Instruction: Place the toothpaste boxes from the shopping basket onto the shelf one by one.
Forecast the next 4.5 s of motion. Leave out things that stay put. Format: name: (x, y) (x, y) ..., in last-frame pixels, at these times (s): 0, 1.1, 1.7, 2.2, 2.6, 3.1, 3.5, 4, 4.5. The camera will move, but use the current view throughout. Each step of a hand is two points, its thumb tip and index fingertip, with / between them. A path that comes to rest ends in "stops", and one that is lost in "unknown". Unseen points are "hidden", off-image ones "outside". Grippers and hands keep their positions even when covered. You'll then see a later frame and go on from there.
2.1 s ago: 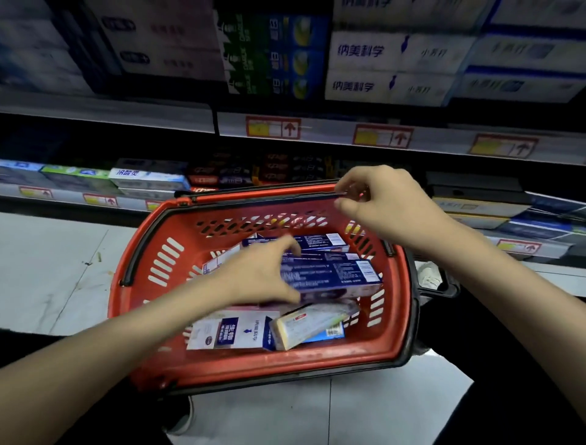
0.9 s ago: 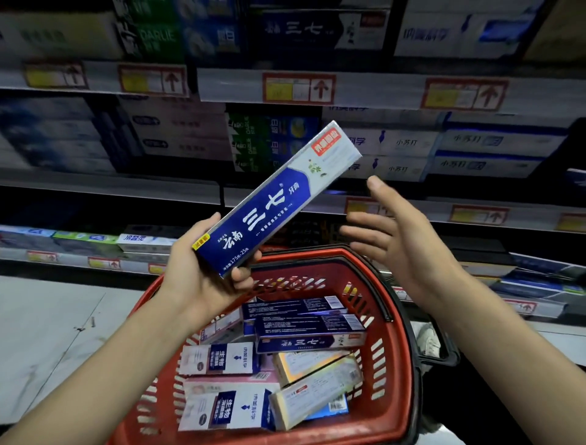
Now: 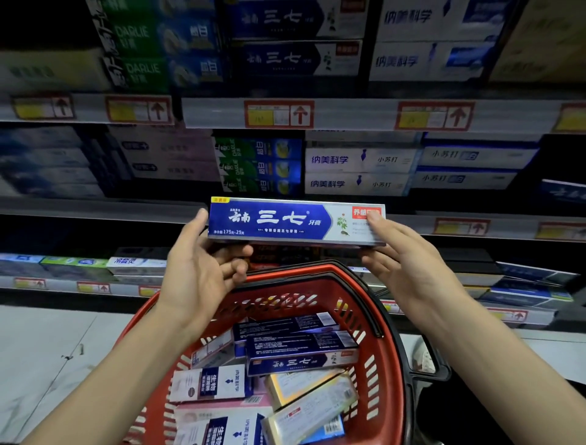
blue and white Sanqi toothpaste box: (297, 222) (300, 208) (308, 130) (307, 64) (299, 72) (297, 65) stops
left hand: (205, 212)/(244, 224) (216, 214)/(223, 196) (206, 137)/(200, 115) (219, 53)/(217, 51) (219, 70)/(217, 70) (213, 57)/(213, 69) (213, 76)/(220, 96) (235, 298)/(241, 306) (247, 302)/(255, 310)
right hand: (369, 217)/(364, 221) (370, 212)/(368, 199) (378, 142)/(402, 104) (382, 76)/(386, 84) (354, 62)/(368, 57) (369, 63)/(380, 73) (336, 67)/(359, 54) (291, 346)/(293, 319) (267, 375)/(273, 338)

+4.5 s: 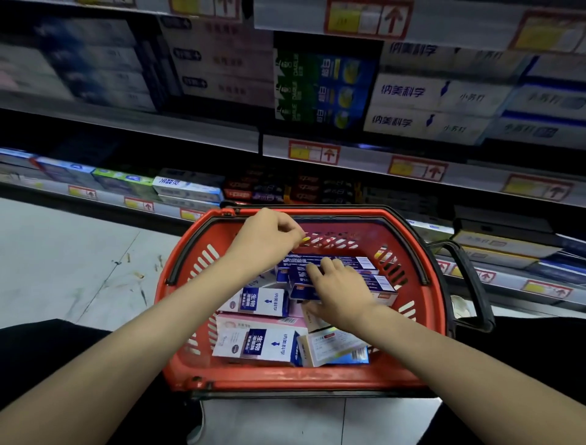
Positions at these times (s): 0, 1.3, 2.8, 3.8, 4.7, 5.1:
blue and white Sanqi toothpaste box: (341, 285) (379, 245) (376, 133) outside outside outside
left hand: (299, 230)/(306, 239) (312, 187)/(316, 188) (263, 134)/(281, 109) outside outside outside
right hand: (304, 302)/(312, 271) (394, 172)/(386, 180) (478, 125)/(462, 110) outside outside outside

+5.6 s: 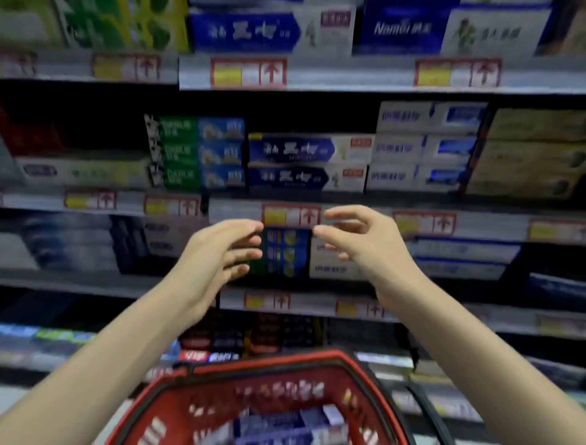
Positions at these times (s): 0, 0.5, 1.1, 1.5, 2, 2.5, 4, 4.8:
blue and white Sanqi toothpaste box: (291, 425) (291, 425) (289, 437) (273, 432) (295, 348) (302, 340) (268, 314) (266, 280)
left hand: (251, 225)/(263, 228) (223, 375)/(233, 380) (200, 401)/(210, 401) (202, 397)/(213, 397) (227, 371)/(247, 394) (246, 371)/(253, 377) (188, 323)/(209, 320) (173, 302)/(176, 279)
right hand: (315, 227)/(322, 216) outside/(289, 433) outside/(254, 421) (242, 402)/(251, 387) (323, 317)/(320, 329) (339, 307)/(330, 306) (338, 307)/(336, 296) (340, 288)/(339, 271)

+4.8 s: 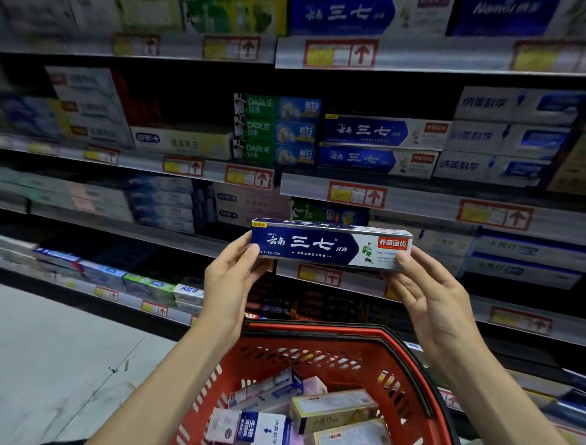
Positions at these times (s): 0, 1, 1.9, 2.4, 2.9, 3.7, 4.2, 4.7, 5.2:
blue and white Sanqi toothpaste box: (331, 245) (390, 137) (382, 103) stops
red plastic shopping basket: (307, 404) (307, 404) (307, 404) (307, 404) (307, 404) (307, 404) outside outside outside
left hand: (254, 251)/(256, 233) (315, 128)/(316, 117) (322, 104)/(317, 97) (319, 101)/(319, 94) (339, 132)/(345, 125) (412, 314)/(422, 314) (327, 407)/(321, 381) (374, 414)/(362, 402) (369, 425)/(364, 417)
right hand: (405, 257)/(403, 244) (458, 151)/(472, 129) (445, 108)/(443, 110) (453, 118)/(454, 112) (520, 130)/(542, 101) (503, 350)/(494, 325) outside outside outside/(471, 441)

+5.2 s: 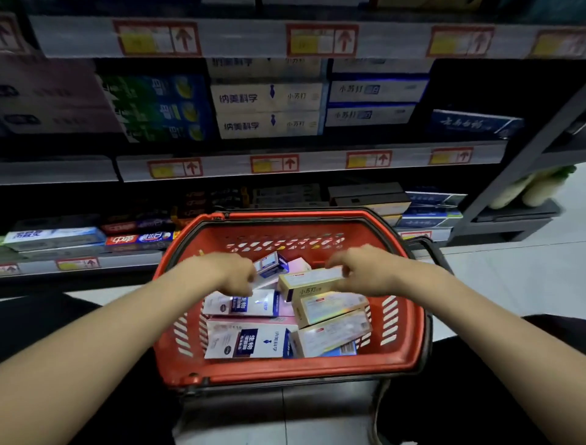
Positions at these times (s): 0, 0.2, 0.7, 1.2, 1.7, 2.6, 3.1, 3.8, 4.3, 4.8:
white Namei toothpaste box with blue label: (240, 303) (240, 303) (245, 301) (256, 188) (284, 167) (307, 155) (301, 157) (292, 159) (293, 150) (308, 101)
left hand: (252, 287)/(251, 283) (233, 309)/(233, 302) (252, 322)/(260, 293) (243, 175)/(244, 189) (262, 185)/(270, 197) (249, 163)/(259, 164) (245, 151)/(253, 155) (236, 145)/(243, 148) (229, 149)/(238, 145) (234, 130)/(239, 107)
right hand: (331, 287)/(328, 266) (314, 297)/(314, 279) (314, 282)/(320, 272) (308, 269)/(311, 242) (314, 187)/(315, 188) (339, 178)/(345, 168) (347, 169)/(342, 176) (351, 168)/(335, 184) (356, 152)/(341, 168) (371, 116)/(361, 104)

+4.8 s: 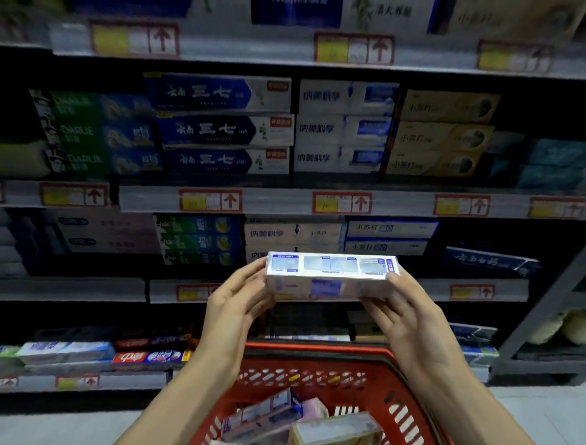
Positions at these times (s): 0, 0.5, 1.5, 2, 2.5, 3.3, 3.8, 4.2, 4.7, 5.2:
white Namei toothpaste box with blue label: (332, 275) (349, 219) (343, 164) (350, 135) (362, 129) (337, 185) (339, 195) (341, 208) (361, 192) (354, 173)
left hand: (262, 278)/(269, 258) (279, 226)/(280, 201) (295, 159)/(291, 157) (315, 155)/(299, 148) (322, 139)/(289, 109) (345, 179)/(325, 134) (333, 200)/(331, 180) (339, 202)/(347, 180) (296, 156)/(308, 209) (303, 169)/(301, 163)
right hand: (390, 278)/(379, 260) (415, 211)/(403, 205) (376, 167)/(392, 178) (390, 125)/(408, 105) (407, 157)/(398, 155) (323, 231)/(325, 243) (379, 177)/(356, 198) (394, 174)/(370, 194) (411, 187)/(412, 168) (416, 188)/(419, 164)

